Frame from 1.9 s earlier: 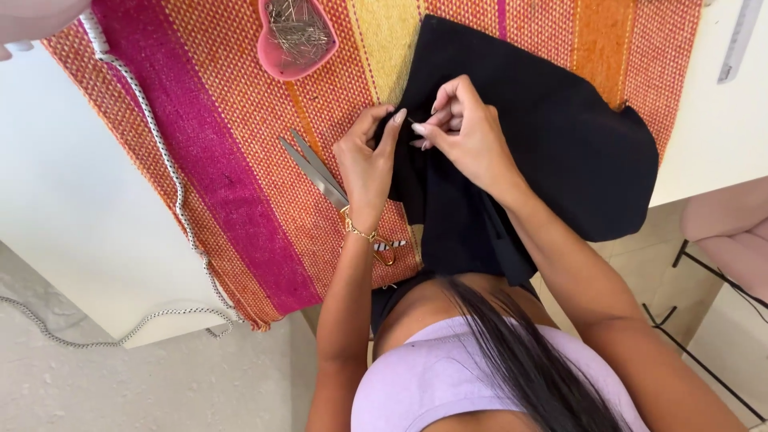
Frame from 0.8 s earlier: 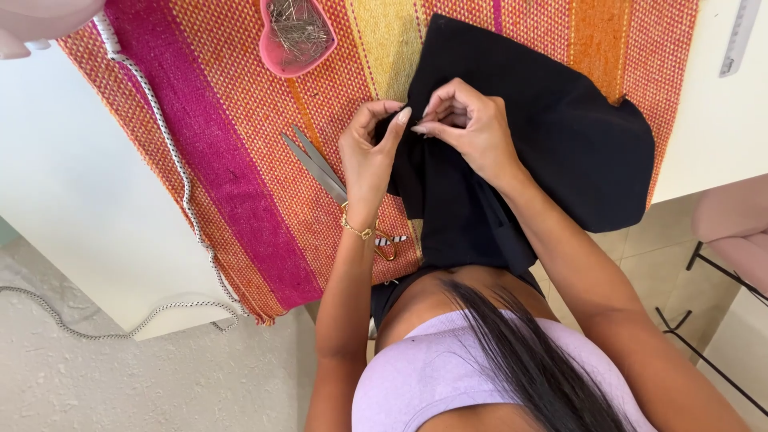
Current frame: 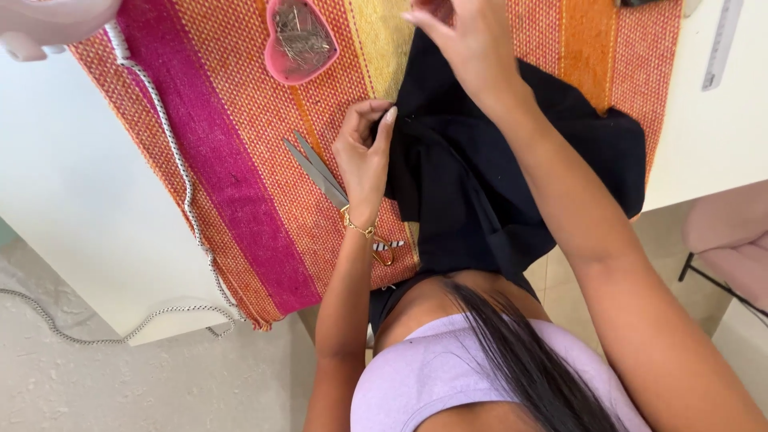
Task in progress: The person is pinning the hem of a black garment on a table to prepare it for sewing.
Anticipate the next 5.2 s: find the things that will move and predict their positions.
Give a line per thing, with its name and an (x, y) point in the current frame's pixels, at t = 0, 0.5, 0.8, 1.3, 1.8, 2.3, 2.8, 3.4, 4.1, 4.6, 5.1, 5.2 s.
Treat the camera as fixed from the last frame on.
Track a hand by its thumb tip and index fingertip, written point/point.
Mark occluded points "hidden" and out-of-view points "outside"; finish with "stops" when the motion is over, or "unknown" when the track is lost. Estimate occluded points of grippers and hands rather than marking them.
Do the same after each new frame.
black garment: (486, 162) (466, 162) (470, 162) (522, 151) (531, 153) (529, 155) (535, 157) (500, 154) (504, 155) (507, 152) (502, 155) (501, 155)
metal sewing pin: hidden hidden (389, 6) (414, 99) (416, 108) (414, 104) (417, 105) hidden hidden hidden hidden hidden
left hand: (391, 111)/(389, 106) (383, 117)/(389, 99) (404, 113)/(394, 101) (411, 97)/(406, 90) (409, 100)/(406, 91) (406, 96)/(406, 88) (406, 97)/(399, 75) (432, 90)/(422, 69) (441, 68)/(429, 48) (435, 42)/(427, 36) (429, 44)/(424, 40) (423, 46)/(423, 42)

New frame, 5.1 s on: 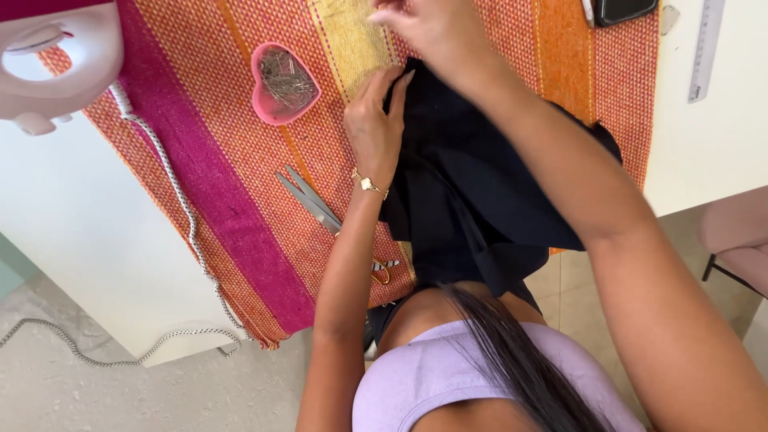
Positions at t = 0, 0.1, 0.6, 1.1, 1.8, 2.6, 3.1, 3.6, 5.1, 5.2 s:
metal sewing pin: hidden hidden (373, 10) (423, 66) (427, 80) (421, 71) stops
left hand: (408, 76)/(403, 73) (403, 79)/(402, 75) (407, 76)/(401, 74) (408, 67)/(406, 59) (411, 71)/(412, 62) (401, 73)/(389, 56) (379, 101)/(384, 117) (386, 90)/(366, 127) (397, 91)/(388, 73) (398, 91)/(389, 72)
right hand: (372, 15)/(379, 12) (342, 29)/(354, 10) (370, 8)/(384, 15) (418, 73)/(426, 66) (418, 80)/(448, 66) (371, 9)/(395, 7) outside unknown

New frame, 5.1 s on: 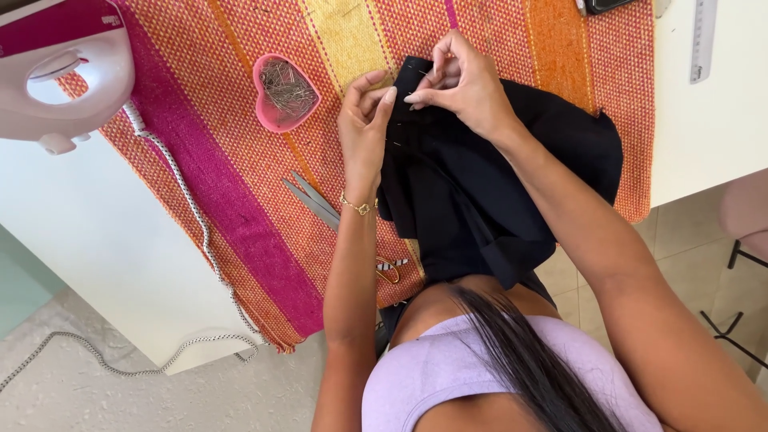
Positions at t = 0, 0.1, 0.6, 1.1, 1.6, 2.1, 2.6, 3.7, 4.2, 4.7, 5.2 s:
black garment: (486, 174) (486, 175) (477, 174) (476, 171) (480, 180) (478, 182) (478, 184) (479, 173) (485, 191) (557, 286) (645, 362)
metal sewing pin: hidden hidden hidden (367, 29) (403, 107) (404, 108) (402, 114) hidden hidden hidden hidden
left hand: (393, 91)/(383, 75) (393, 91)/(384, 73) (369, 102)/(384, 91) (397, 109)/(391, 99) (394, 104)/(393, 99) (397, 107)/(392, 99) (387, 106)/(383, 91) (385, 113)/(375, 94) (403, 186)/(388, 176) (484, 279)/(485, 271) (582, 354)/(577, 360)

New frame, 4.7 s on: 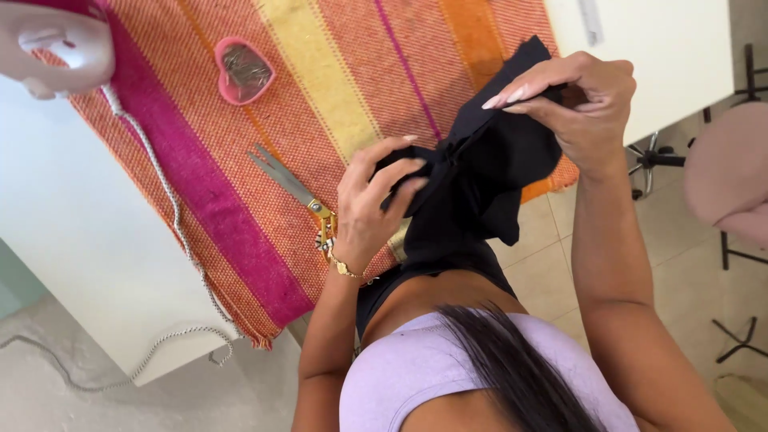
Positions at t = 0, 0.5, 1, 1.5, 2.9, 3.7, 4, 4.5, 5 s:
black garment: (480, 162) (566, 207) (636, 242) outside (569, 116) (447, 142) (447, 133) (447, 129) (439, 118)
left hand: (420, 173)/(418, 163) (516, 222)/(505, 215) (631, 273)/(609, 260) (709, 379)/(660, 364) (453, 173)/(428, 182) (375, 146)/(371, 149) (388, 143)/(368, 139) (374, 123)/(365, 129) (373, 123)/(366, 123)
right hand: (503, 103)/(518, 96) (574, 155)/(593, 146) (682, 204)/(705, 197) outside unknown

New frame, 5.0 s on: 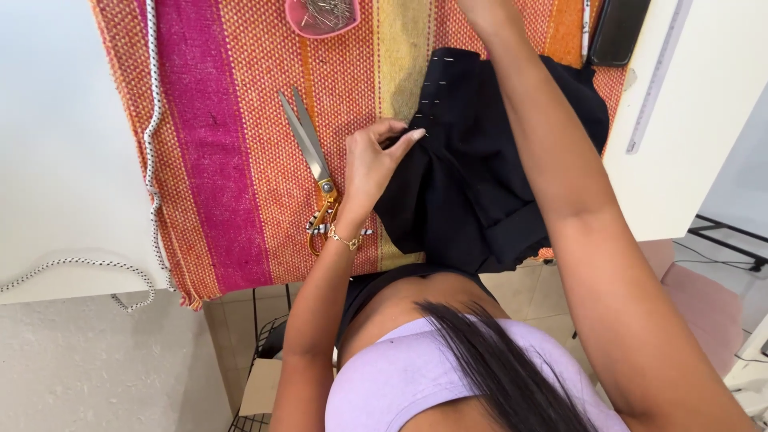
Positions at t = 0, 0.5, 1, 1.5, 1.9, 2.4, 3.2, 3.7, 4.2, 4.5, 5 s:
black garment: (486, 162) (477, 160) (484, 157) (507, 154) (510, 157) (509, 156) (511, 156) (474, 165) (480, 164) (506, 149) (506, 154)
metal sewing pin: hidden hidden hidden (409, 147) (412, 149) (412, 151) (413, 163) (418, 148) hidden hidden hidden
metal sewing pin: hidden hidden hidden hidden hidden hidden hidden hidden hidden (418, 150) (397, 132)
left hand: (421, 132)/(410, 126) (416, 136)/(409, 131) (415, 141)/(409, 139) (407, 142)/(401, 135) (406, 141)/(399, 136) (410, 144)/(401, 139) (406, 144)/(393, 124) (399, 146)/(399, 125) (401, 156)/(397, 141) (383, 178)/(367, 172) (386, 190)/(373, 187)
right hand: (420, 21)/(426, 12) (416, 15)/(424, 12) (431, 48)/(440, 54) (414, 148)/(419, 147) (420, 155)/(420, 152) (417, 155)/(419, 153) (419, 164)/(424, 157) unknown

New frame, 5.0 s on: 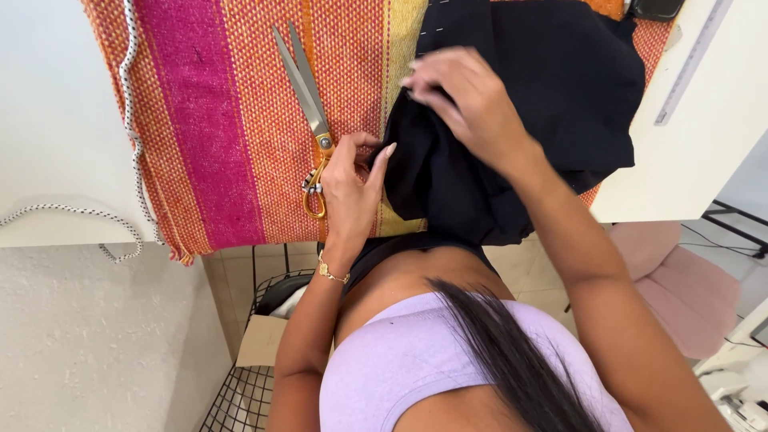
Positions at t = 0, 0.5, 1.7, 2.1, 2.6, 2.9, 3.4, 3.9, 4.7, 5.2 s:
black garment: (526, 114) (522, 114) (519, 117) (512, 117) (514, 116) (516, 116) (513, 123) (517, 121) (517, 121) (512, 129)
metal sewing pin: (406, 82) (392, 75) (403, 51) (380, 55) (389, 162) (376, 152) (377, 152) (375, 156) (384, 165) (390, 156)
left hand: (390, 147)/(376, 143) (428, 171)/(418, 163) (389, 142)/(368, 154) (381, 138)/(373, 123) (373, 145)/(371, 137) (370, 146)/(373, 135) (370, 151)/(374, 144) (373, 149)/(371, 141) (367, 143)/(354, 126) (402, 118)/(393, 117)
right hand: (408, 94)/(412, 91) (391, 76)/(400, 72) (407, 47)/(413, 48) (386, 54)/(387, 55) (394, 159)/(395, 160) (381, 151)/(382, 150) (379, 152)/(383, 147) (378, 154)/(397, 148) (387, 160)/(408, 149) outside

